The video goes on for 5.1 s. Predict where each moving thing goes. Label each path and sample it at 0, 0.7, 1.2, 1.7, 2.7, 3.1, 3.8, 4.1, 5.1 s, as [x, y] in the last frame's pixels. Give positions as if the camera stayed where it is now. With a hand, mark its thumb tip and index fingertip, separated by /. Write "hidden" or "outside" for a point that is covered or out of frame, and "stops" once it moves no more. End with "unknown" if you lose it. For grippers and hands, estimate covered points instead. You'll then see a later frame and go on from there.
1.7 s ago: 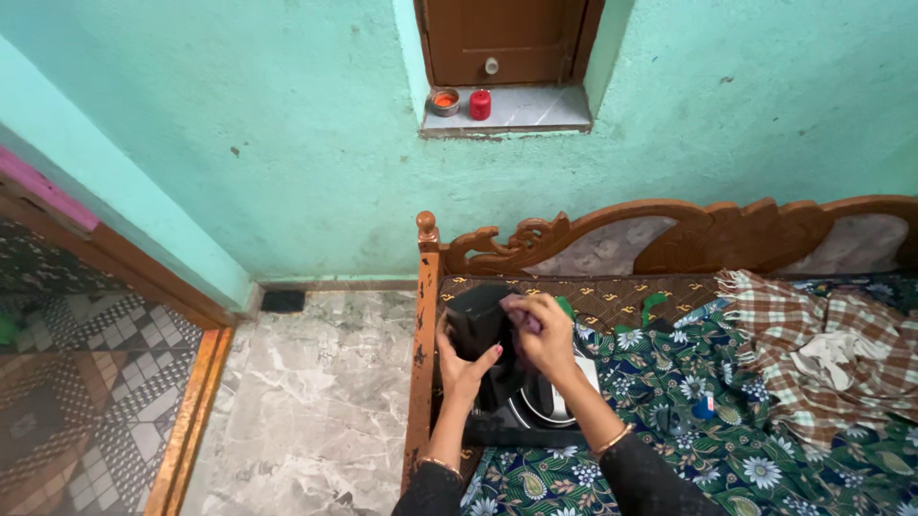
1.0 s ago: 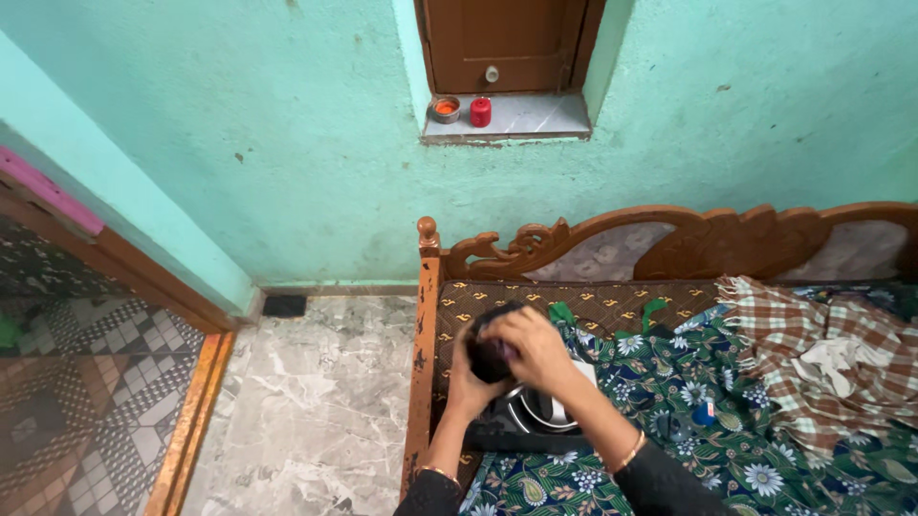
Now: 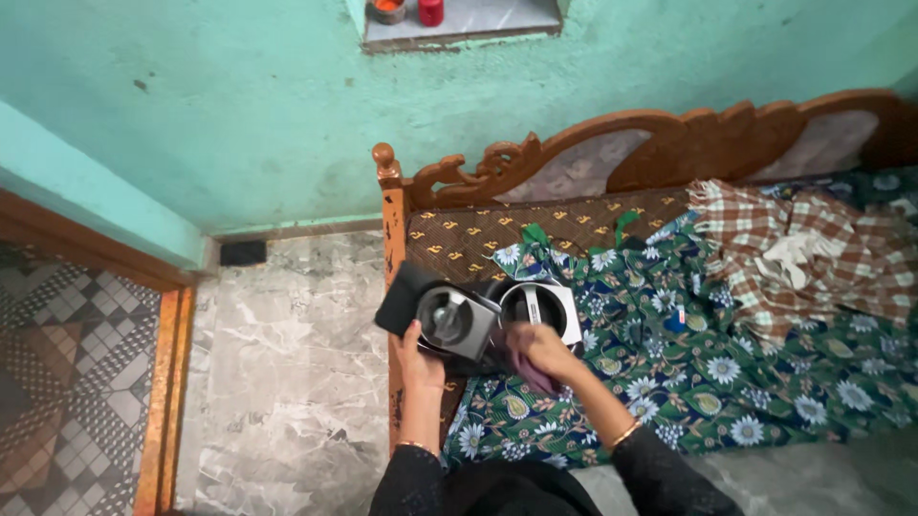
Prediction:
small black and silver speaker: [439, 314] [389, 364] [403, 362] [408, 369] [516, 298] [577, 238] [570, 212] [561, 217] [560, 222]
large black and silver speaker with knobs: [516, 321] [498, 318] [513, 308] [581, 255] [586, 198] stops
purple cloth: [528, 364] [546, 357] [543, 347] [606, 267] [608, 262] [613, 304] [627, 281] [603, 332] [647, 268]
left hand: [415, 322]/[405, 307] [366, 375]/[377, 362] [382, 377]/[392, 365] [396, 366]/[397, 359] [495, 294]/[486, 292] [560, 214]/[545, 217] [556, 218]/[533, 211] [560, 232]/[532, 228] [559, 243]/[532, 238]
right hand: [511, 333]/[501, 324] [529, 337]/[549, 326] [529, 332]/[541, 321] [594, 256]/[589, 248] [590, 235]/[587, 231] [600, 269]/[598, 260] [633, 252]/[627, 256] [599, 309]/[603, 308] [628, 246]/[628, 246]

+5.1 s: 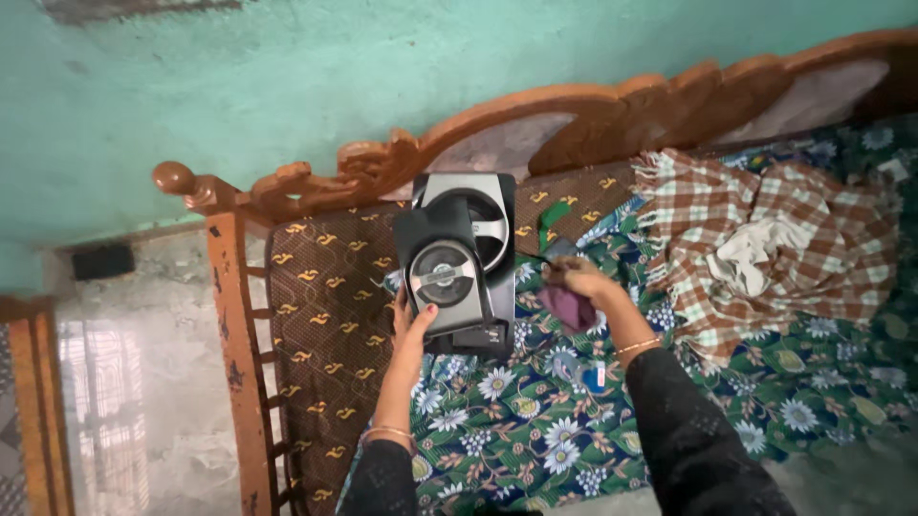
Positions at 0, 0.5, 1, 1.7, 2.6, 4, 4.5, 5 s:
small black and silver speaker: [440, 267] [411, 277] [398, 282] [374, 281] [420, 275] [472, 278] [472, 308] [439, 325]
purple cloth: [568, 301] [591, 331] [571, 334] [678, 329] [855, 287] [528, 285] [511, 325] [462, 372]
thin black cable: [534, 258] [535, 273] [525, 268] [545, 263] [581, 248] [452, 165] [455, 174] [455, 174]
left hand: [432, 309]/[406, 284] [395, 316]/[394, 297] [383, 322]/[388, 305] [365, 322]/[376, 311] [410, 316]/[399, 291] [459, 298]/[433, 269] [460, 333]/[427, 291] [446, 354]/[386, 322]
right hand: [544, 274]/[549, 265] [566, 299]/[565, 296] [552, 298]/[561, 298] [633, 316]/[638, 300] [816, 260]/[813, 228] [517, 234]/[529, 225] [498, 332]/[513, 302] [467, 402]/[458, 367]

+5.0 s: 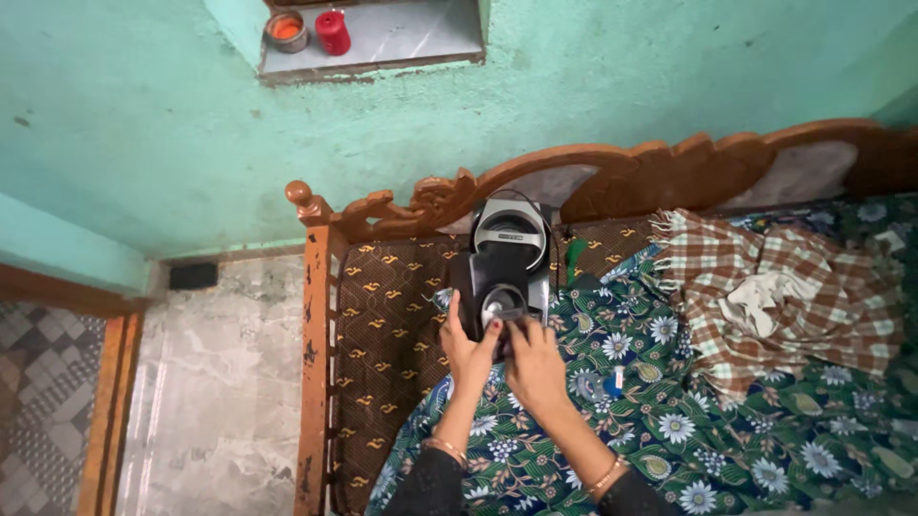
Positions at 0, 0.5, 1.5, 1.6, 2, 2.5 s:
small black and silver speaker: [493, 295] [401, 318] [500, 269] [516, 266] stops
large black and silver speaker with knobs: [512, 258] [510, 276] stops
purple cloth: [511, 330] [538, 290] [537, 376] [545, 351] [542, 340] [558, 365]
left hand: [497, 321]/[451, 295] [399, 328]/[363, 316] [483, 271]/[464, 256] [503, 268]/[483, 253] [502, 266]/[479, 257] [464, 302]/[451, 289]
right hand: [513, 356]/[508, 325] [535, 298]/[553, 275] [543, 356]/[534, 349] [555, 323]/[552, 313] [544, 303]/[540, 296] [572, 330]/[574, 332]

